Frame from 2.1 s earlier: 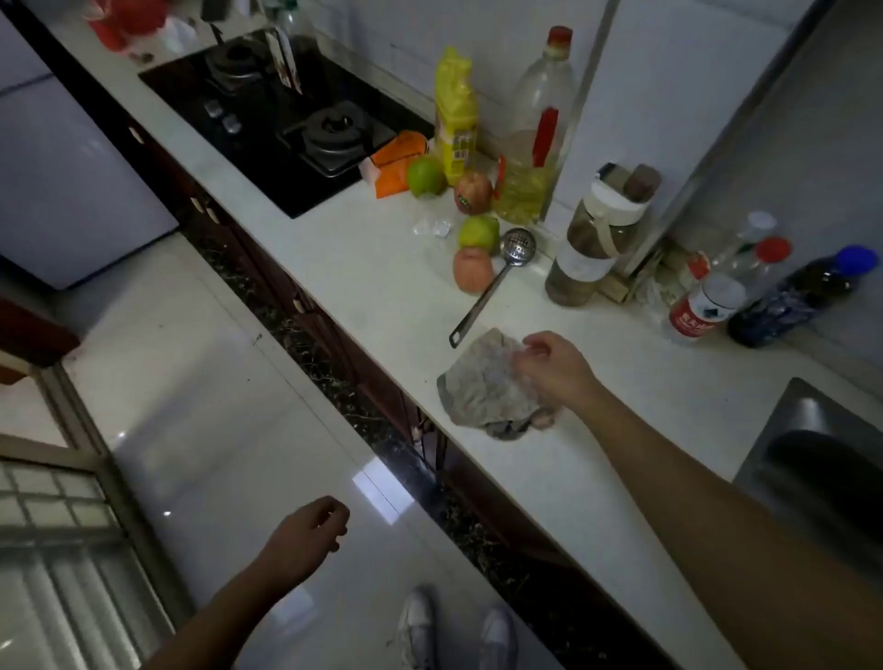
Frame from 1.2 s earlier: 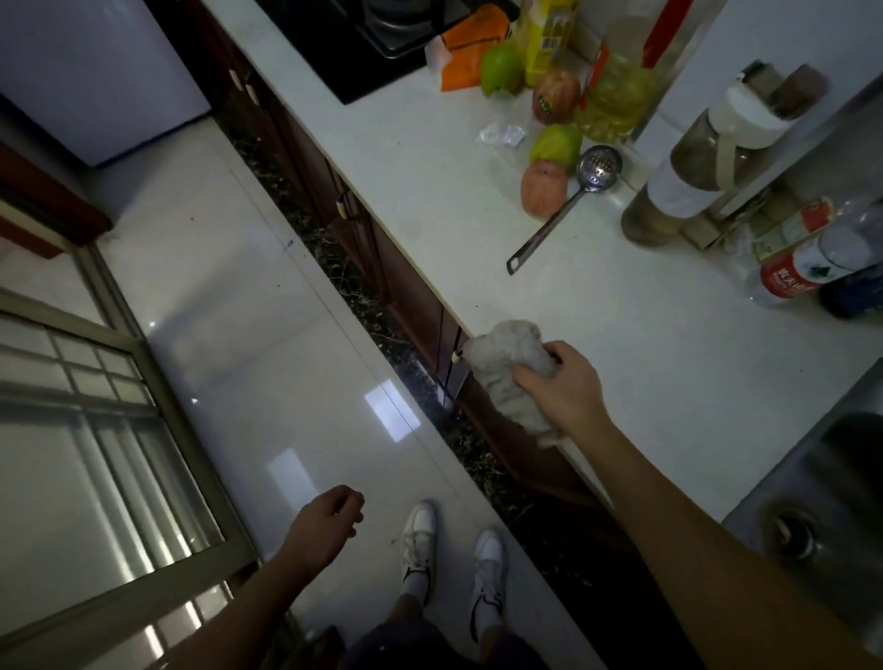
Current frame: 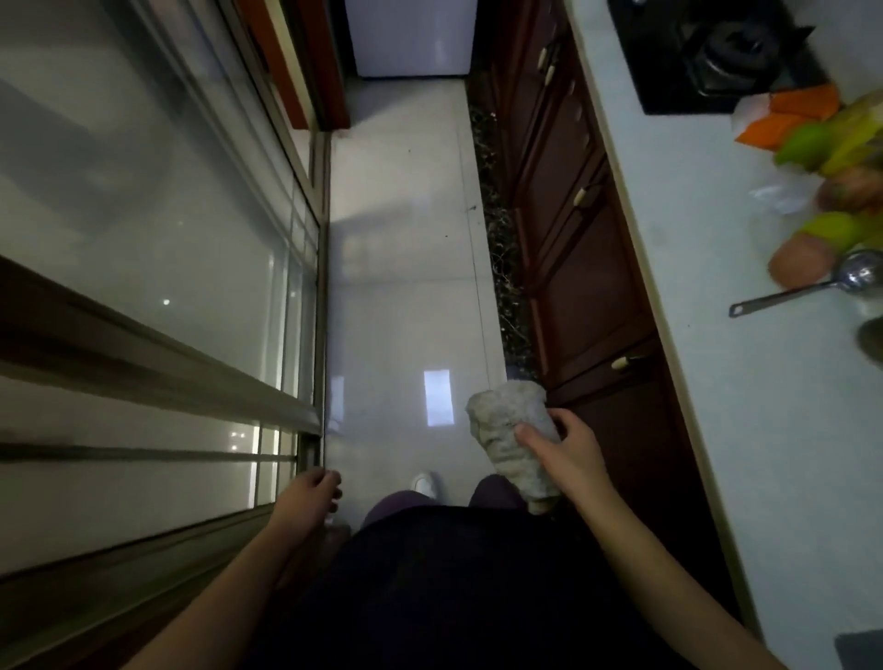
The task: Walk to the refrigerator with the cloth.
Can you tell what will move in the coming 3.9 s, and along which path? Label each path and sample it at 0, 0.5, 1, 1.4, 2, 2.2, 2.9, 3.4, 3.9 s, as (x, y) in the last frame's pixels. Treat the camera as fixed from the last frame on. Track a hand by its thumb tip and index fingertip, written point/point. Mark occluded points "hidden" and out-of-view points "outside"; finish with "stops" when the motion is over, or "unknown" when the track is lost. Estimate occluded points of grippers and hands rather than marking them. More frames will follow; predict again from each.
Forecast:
gray cleaning cloth: (516, 439) (507, 313) (450, 166) (465, 89) outside outside outside outside outside
left hand: (336, 478)/(343, 493) (321, 363)/(331, 371) (308, 248)/(316, 259) (327, 121)/(327, 122) (320, 44)/(326, 48) (319, 30)/(326, 28) outside outside outside
right hand: (516, 428)/(534, 414) (506, 302)/(521, 297) (449, 151)/(461, 154) (464, 80)/(477, 87) outside outside outside outside outside

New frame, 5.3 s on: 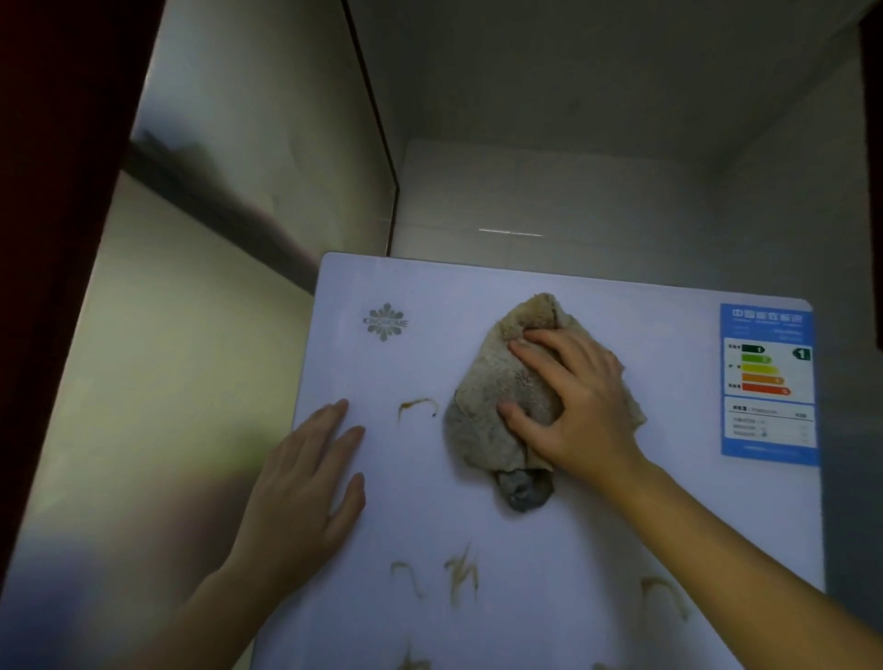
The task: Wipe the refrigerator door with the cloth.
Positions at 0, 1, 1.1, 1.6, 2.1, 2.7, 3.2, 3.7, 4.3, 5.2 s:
gray cleaning cloth: (530, 397) (446, 434) (452, 381) (451, 360) (428, 350) (472, 442) (491, 490) (543, 547) (586, 542) (673, 614)
left hand: (357, 476)/(352, 437) (341, 492)/(338, 448) (341, 493)/(335, 444) (342, 496)/(336, 446) (342, 499)/(335, 445) (344, 498)/(336, 447) (346, 502)/(337, 446) (364, 500)/(350, 447) (390, 502)/(383, 444) (392, 505)/(381, 446)
right hand: (504, 400)/(515, 346) (424, 436)/(407, 389) (430, 381)/(424, 336) (430, 362)/(426, 314) (408, 351)/(408, 302) (457, 439)/(453, 392) (471, 480)/(459, 431) (521, 535)/(511, 483) (563, 530)/(553, 477) (652, 602)/(648, 536)

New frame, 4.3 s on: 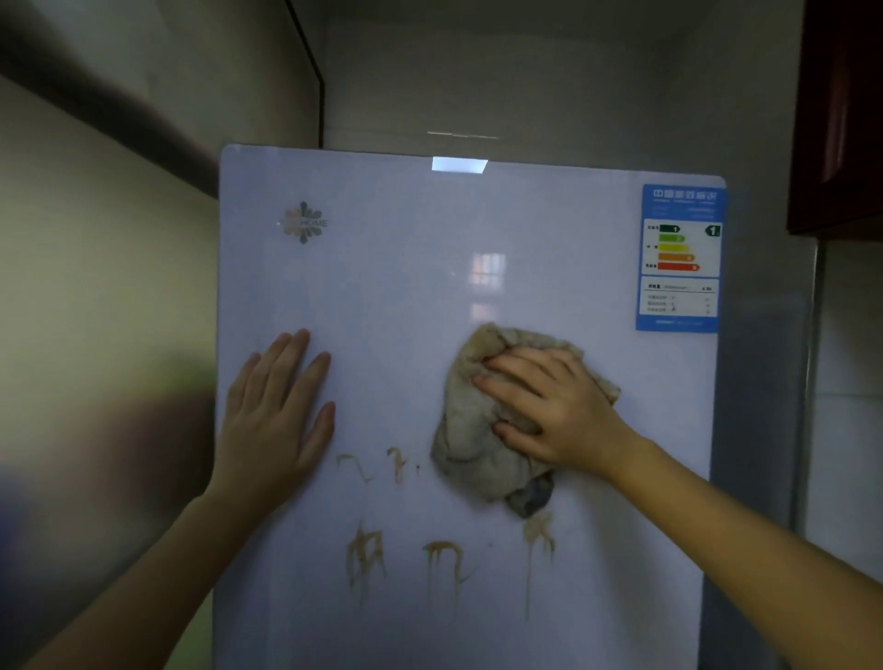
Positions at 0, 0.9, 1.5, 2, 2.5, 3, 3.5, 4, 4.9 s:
gray cleaning cloth: (513, 417) (587, 466) (641, 483) (606, 490) (549, 478) (495, 497) (444, 519) (383, 512) (460, 451)
left hand: (328, 402)/(316, 350) (330, 404)/(314, 352) (329, 404)/(314, 355) (329, 405)/(313, 355) (289, 436)/(271, 386) (283, 444)/(269, 393) (280, 454)/(268, 405) stops
right hand: (494, 410)/(484, 364) (570, 460)/(568, 407) (628, 473)/(642, 428) (587, 480)/(592, 437) (524, 469)/(523, 423) (470, 492)/(464, 438) (419, 518)/(405, 466) (358, 512)/(347, 458) (445, 439)/(452, 389)

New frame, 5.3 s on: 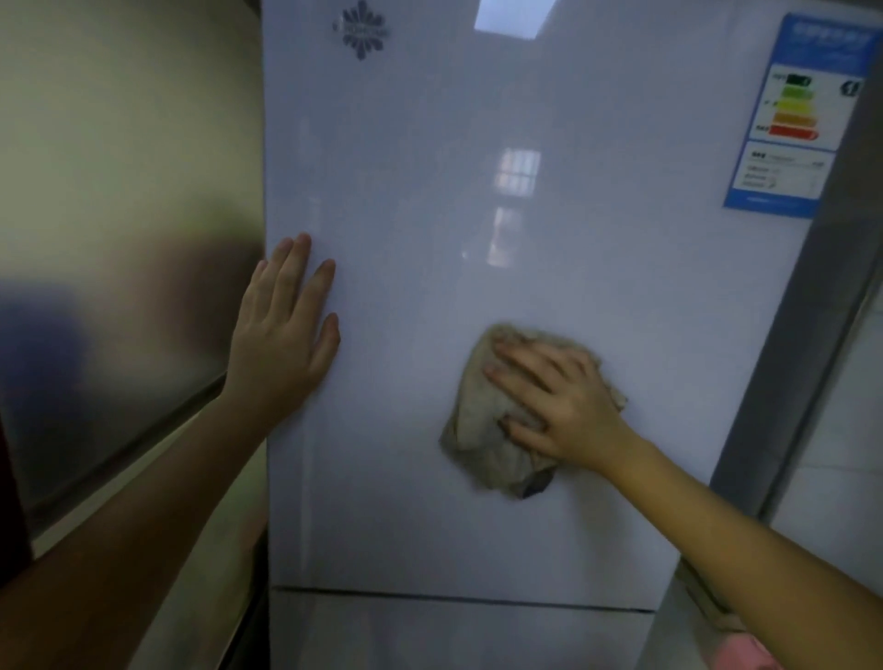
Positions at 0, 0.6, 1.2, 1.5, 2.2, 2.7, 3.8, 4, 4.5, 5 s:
gray cleaning cloth: (524, 407) (576, 453) (640, 467) (699, 385) (667, 429) (617, 404) (454, 507) (453, 445) (422, 513) (415, 393)
left hand: (331, 310)/(320, 259) (436, 377)/(429, 325) (451, 379)/(432, 327) (451, 379)/(431, 326) (454, 381)/(431, 327) (384, 388)/(363, 343) (316, 414)/(303, 365) (317, 411)/(306, 365) (318, 403)/(310, 358) (321, 404)/(311, 359)
right hand: (499, 406)/(492, 356) (548, 451)/(541, 402) (606, 469)/(594, 426) (675, 379)/(690, 328) (639, 423)/(651, 373) (590, 394)/(597, 348) (429, 515)/(406, 479) (429, 445)/(416, 400) (398, 518)/(374, 481) (391, 392)/(390, 341)

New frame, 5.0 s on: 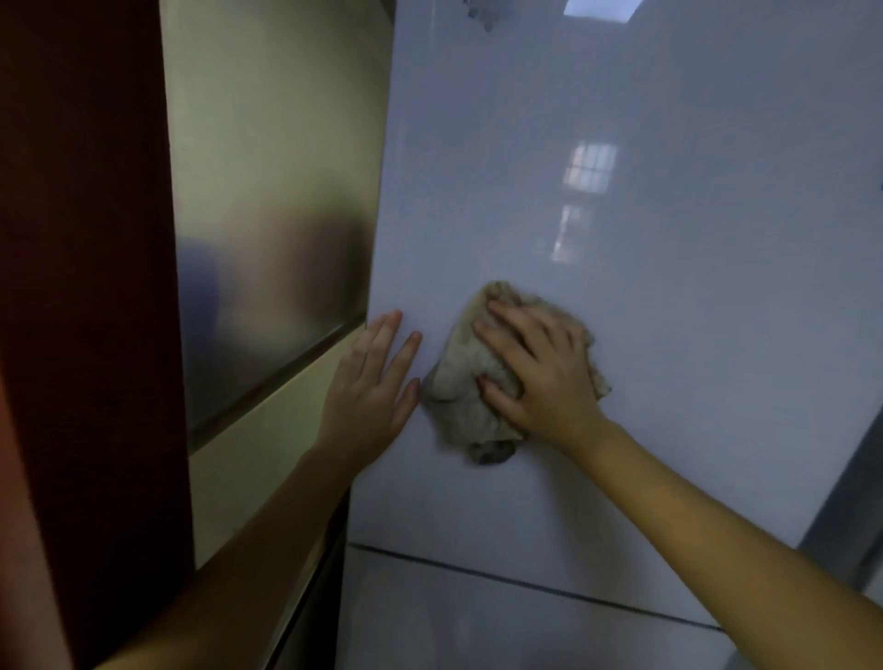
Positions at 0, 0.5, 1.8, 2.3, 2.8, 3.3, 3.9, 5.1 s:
gray cleaning cloth: (508, 370) (586, 434) (759, 530) (757, 547) (793, 479) (749, 549) (642, 455) (531, 415)
left hand: (413, 374)/(407, 329) (413, 375)/(406, 329) (558, 398)/(551, 350) (561, 400)/(551, 349) (559, 402)/(550, 352) (541, 405)/(538, 360) (444, 416)/(434, 372) (413, 428)/(403, 381)
right hand: (483, 367)/(487, 316) (562, 430)/(562, 383) (722, 525)/(713, 476) (719, 542)/(709, 495) (762, 475)/(771, 422) (712, 545)/(703, 498) (609, 451)/(616, 402) (500, 413)/(495, 370)

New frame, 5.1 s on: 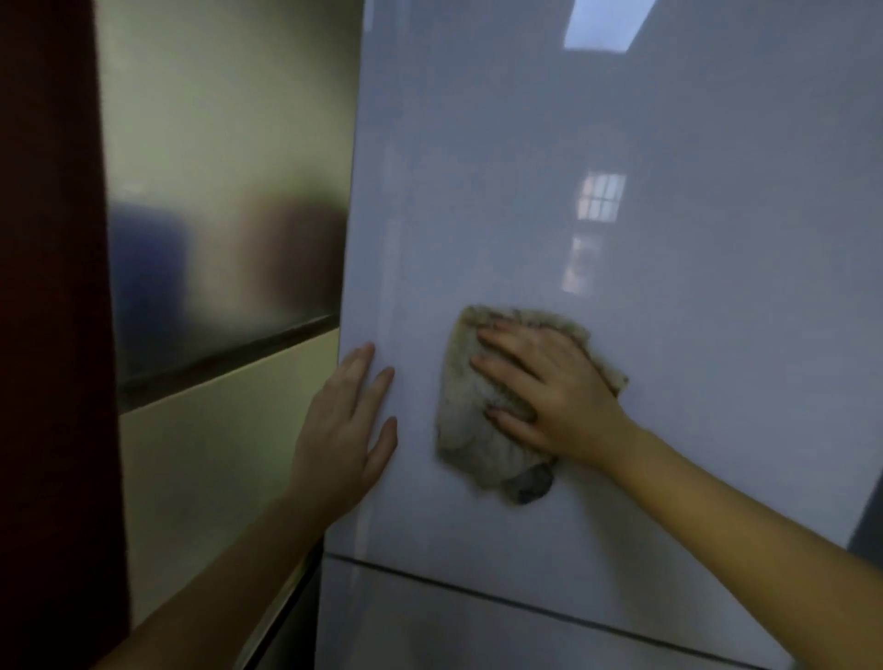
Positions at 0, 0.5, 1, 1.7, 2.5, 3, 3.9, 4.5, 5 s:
gray cleaning cloth: (517, 398) (456, 387) (469, 444) (473, 374) (440, 489) (458, 566) (765, 556) (732, 198) (628, 140)
left hand: (390, 415)/(381, 366) (372, 413)/(372, 373) (373, 422)/(371, 378) (364, 422)/(358, 379) (363, 436)/(360, 396) (368, 447)/(364, 400) (473, 425)/(471, 376) (432, 216)/(422, 170) (421, 222)/(417, 175)
right hand: (484, 397)/(477, 349) (430, 393)/(418, 338) (444, 442)/(430, 398) (449, 373)/(441, 318) (421, 485)/(420, 439) (437, 563)/(430, 519) (737, 542)/(771, 490) (703, 184)/(736, 129) (590, 131)/(607, 61)

